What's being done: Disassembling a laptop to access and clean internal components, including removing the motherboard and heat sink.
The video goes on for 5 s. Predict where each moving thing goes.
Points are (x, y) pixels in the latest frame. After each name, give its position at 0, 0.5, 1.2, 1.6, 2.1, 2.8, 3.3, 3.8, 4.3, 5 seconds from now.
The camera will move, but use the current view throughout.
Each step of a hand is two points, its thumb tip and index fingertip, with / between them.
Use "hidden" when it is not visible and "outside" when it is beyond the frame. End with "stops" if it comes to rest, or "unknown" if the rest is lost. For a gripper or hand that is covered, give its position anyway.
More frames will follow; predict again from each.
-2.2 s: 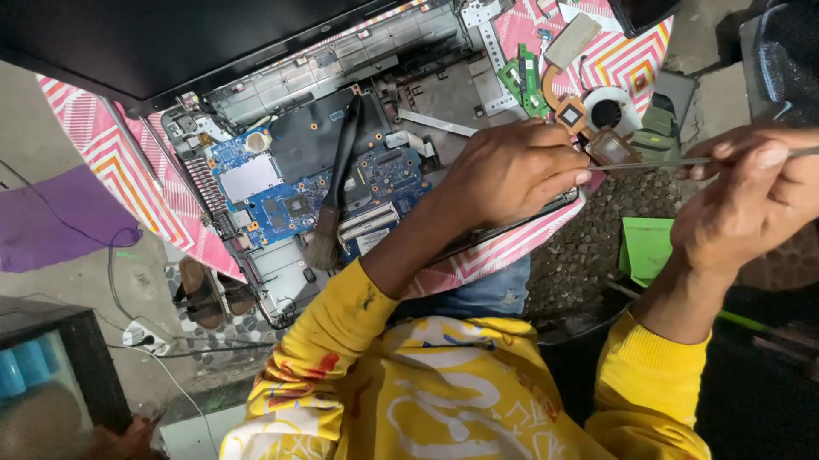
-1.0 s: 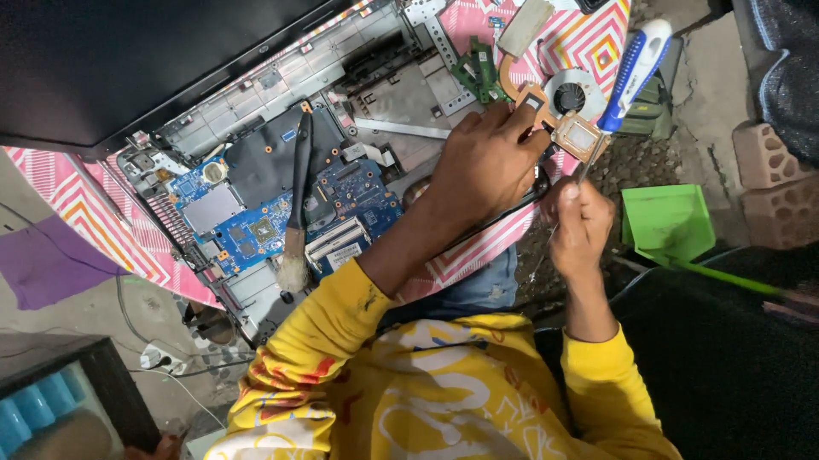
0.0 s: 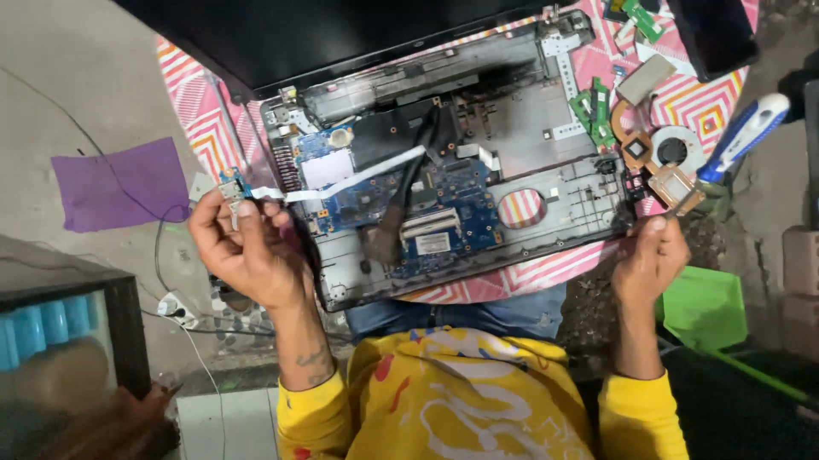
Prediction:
blue and white screwdriver: (694, 193) (710, 184) (707, 217) (698, 222) (699, 223) (715, 229) (710, 226) (705, 230) (674, 237) (674, 232)
small blue circuit board with white ribbon cable: (288, 195) (295, 223) (637, 111) (661, 28) (621, 75) stops
black-handled paintbrush: (403, 192) (403, 192) (403, 192) (403, 192) (403, 192) (403, 192) (404, 192) (405, 193) (407, 193) (213, 189)
left hand: (243, 205)/(219, 196) (232, 256)/(223, 241) (640, 164)/(622, 139) (704, 64)/(689, 60) (609, 87)/(627, 70) (453, 184)/(460, 154) (506, 165)/(504, 153) (456, 160)/(474, 140) (391, 221)/(377, 204) (215, 206)/(207, 209)
right hand: (660, 222)/(636, 237) (662, 216)/(648, 237) (668, 241)/(629, 250) (650, 248)/(629, 249) (662, 247)/(630, 249) (670, 243)/(641, 248) (660, 243)/(636, 247) (659, 245)/(636, 251) (655, 247)/(642, 261) (657, 247)/(637, 252)

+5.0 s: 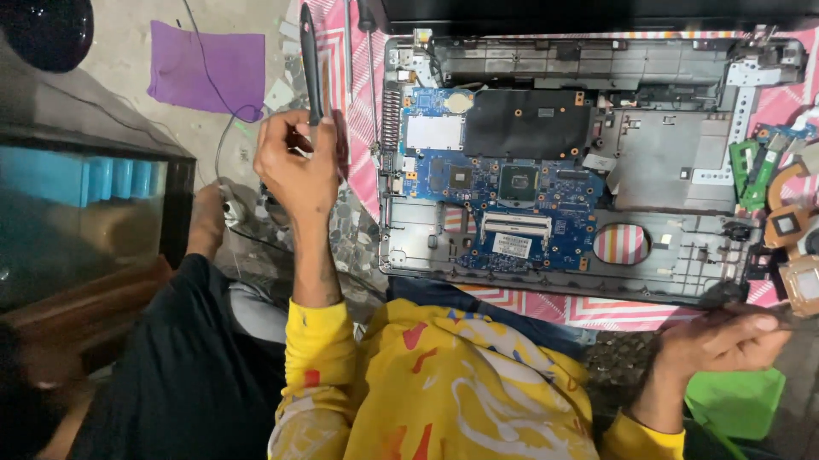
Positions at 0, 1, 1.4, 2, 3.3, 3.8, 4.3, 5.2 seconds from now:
blue and white screwdriver: (800, 316) (803, 319) (804, 321) outside outside outside outside outside
black-handled paintbrush: (315, 102) (337, 103) stops
blue laptop motherboard: (503, 172) (503, 172) (508, 181) (522, 182) (596, 197) (578, 202) (582, 204) (573, 214)
left hand: (322, 122)/(313, 123) (439, 220)/(442, 108) (424, 213)/(454, 113) (435, 218)/(461, 130) (473, 188)/(449, 211) (477, 182)/(457, 207) (483, 182)/(463, 206) (504, 252)/(504, 244)

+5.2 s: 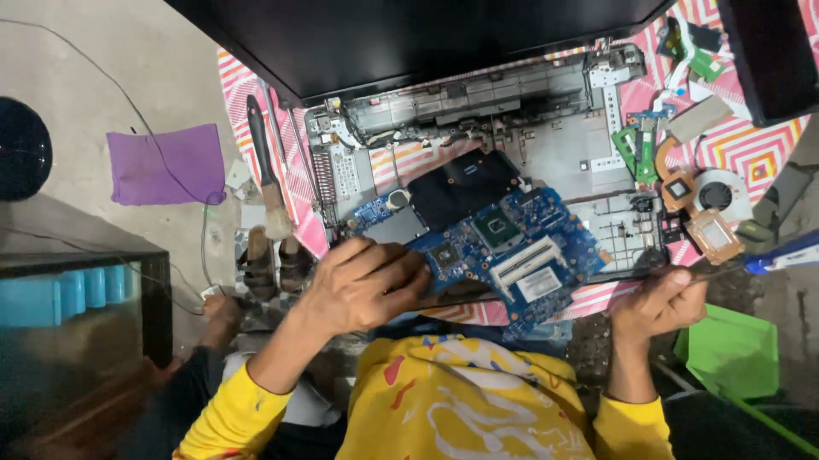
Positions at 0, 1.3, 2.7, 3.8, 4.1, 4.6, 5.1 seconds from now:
blue and white screwdriver: (740, 268) (580, 205) (590, 221) stops
blue laptop motherboard: (476, 230) (455, 239) (449, 240) (447, 243) (448, 243) (459, 242) (458, 240)
left hand: (428, 277)/(425, 269) (404, 305)/(417, 283) (367, 254)/(365, 236) (364, 253)/(361, 241) (364, 254)/(362, 242) (344, 188)/(338, 171) (351, 166)/(350, 159)
right hand: (689, 275)/(665, 286) (587, 240)/(597, 218) (511, 269)/(516, 258) stops

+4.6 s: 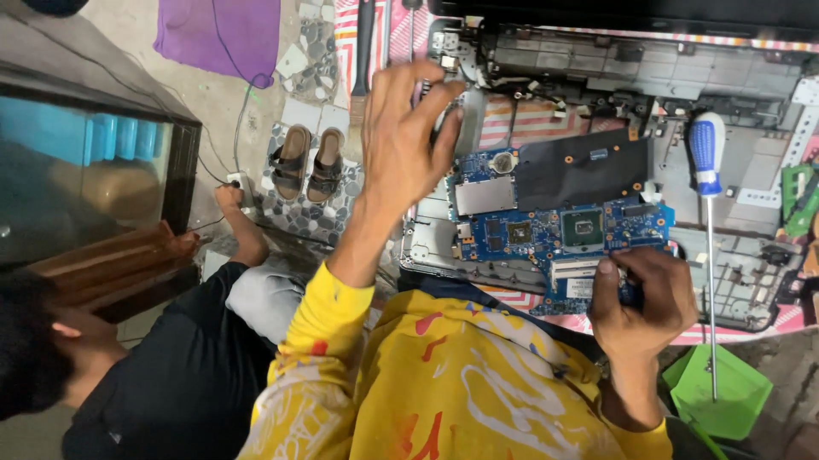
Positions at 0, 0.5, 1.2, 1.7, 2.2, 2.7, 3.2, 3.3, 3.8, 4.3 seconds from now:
blue laptop motherboard: (563, 217) (563, 215) (564, 213) (565, 212) (563, 212) (569, 210) (571, 213) (570, 212) (568, 213) (582, 203)
power jack with short black cable: hidden (463, 86) (467, 61) (450, 55) (482, 50) (510, 148) (514, 150) (514, 158) (522, 157) (583, 195)
left hand: (456, 111)/(460, 87) (469, 86)/(473, 76) (465, 73)/(496, 15) (445, 68)/(463, 48) (478, 63)/(479, 67) (504, 177)/(511, 172) (513, 190)/(517, 181) (518, 194)/(521, 187) (519, 195)/(532, 184) (579, 239)/(582, 225)
right hand: (609, 264)/(618, 258) (607, 260)/(616, 257) (607, 257)/(617, 256) (609, 257)/(616, 255) (605, 257)/(612, 257) (611, 257)/(619, 254) (613, 259)/(620, 256) (610, 259)/(619, 256) (609, 261)/(617, 257) (629, 270)/(640, 258)

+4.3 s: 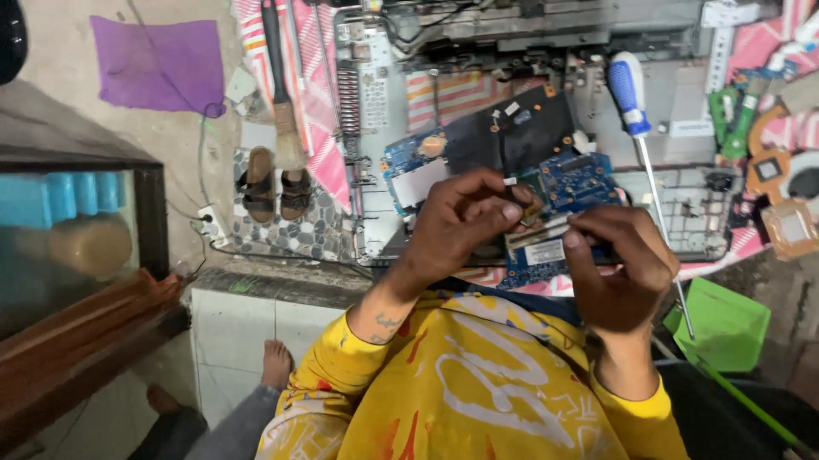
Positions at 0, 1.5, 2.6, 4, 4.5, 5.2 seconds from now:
power jack with short black cable: (507, 172) (563, 200) (566, 194) (486, 189) (403, 159) (235, 36)
left hand: (511, 217)/(513, 202) (563, 254)/(564, 232) (554, 253)/(559, 225) (511, 236)/(514, 204) (441, 195)/(427, 180) (297, 82)/(277, 51)
right hand: (570, 237)/(577, 223) (583, 236)/(586, 243) (592, 261)/(587, 261) (749, 295)/(759, 281) (568, 244)/(567, 242) (388, 324)/(378, 323)

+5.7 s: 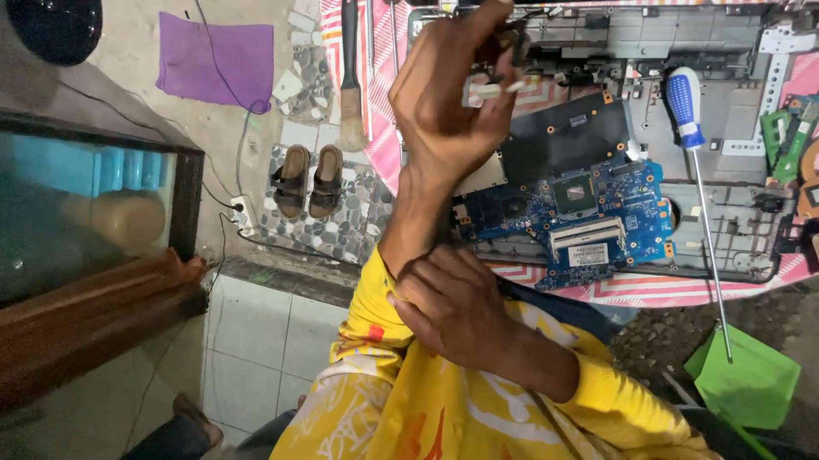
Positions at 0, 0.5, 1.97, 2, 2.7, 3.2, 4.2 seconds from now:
power jack with short black cable: (512, 54) (524, 31) (618, 118) (624, 120) (602, 105) (614, 151) hidden
left hand: (511, 50)/(502, 11) (526, 35)/(520, 11) (589, 132)/(587, 107) (589, 128)/(589, 102) (622, 145)/(623, 109) (608, 159)/(613, 111) (522, 232)/(511, 219)
right hand: (395, 294)/(402, 291) (368, 304)/(357, 293) (420, 313)/(410, 297) (417, 312)/(403, 290) (442, 310)/(449, 300) (452, 307)/(454, 299) (578, 252)/(594, 224)

